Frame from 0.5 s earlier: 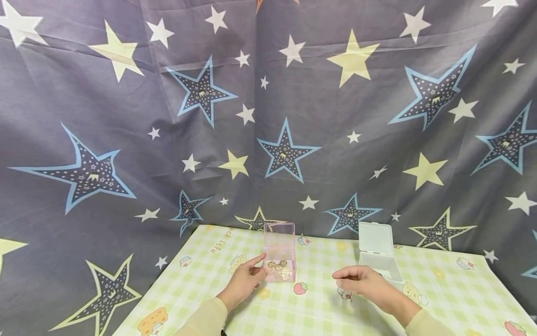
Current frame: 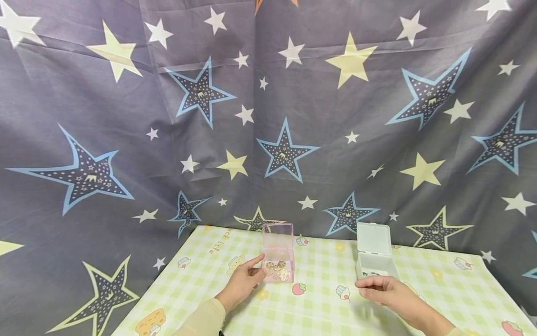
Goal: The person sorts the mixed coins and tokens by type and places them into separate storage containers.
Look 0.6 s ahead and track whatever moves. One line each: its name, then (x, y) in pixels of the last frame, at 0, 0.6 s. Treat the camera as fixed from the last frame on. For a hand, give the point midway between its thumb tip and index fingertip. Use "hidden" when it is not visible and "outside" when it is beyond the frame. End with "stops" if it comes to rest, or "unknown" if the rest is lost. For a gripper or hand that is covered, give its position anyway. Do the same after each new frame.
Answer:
right hand: (351, 285) (375, 291)

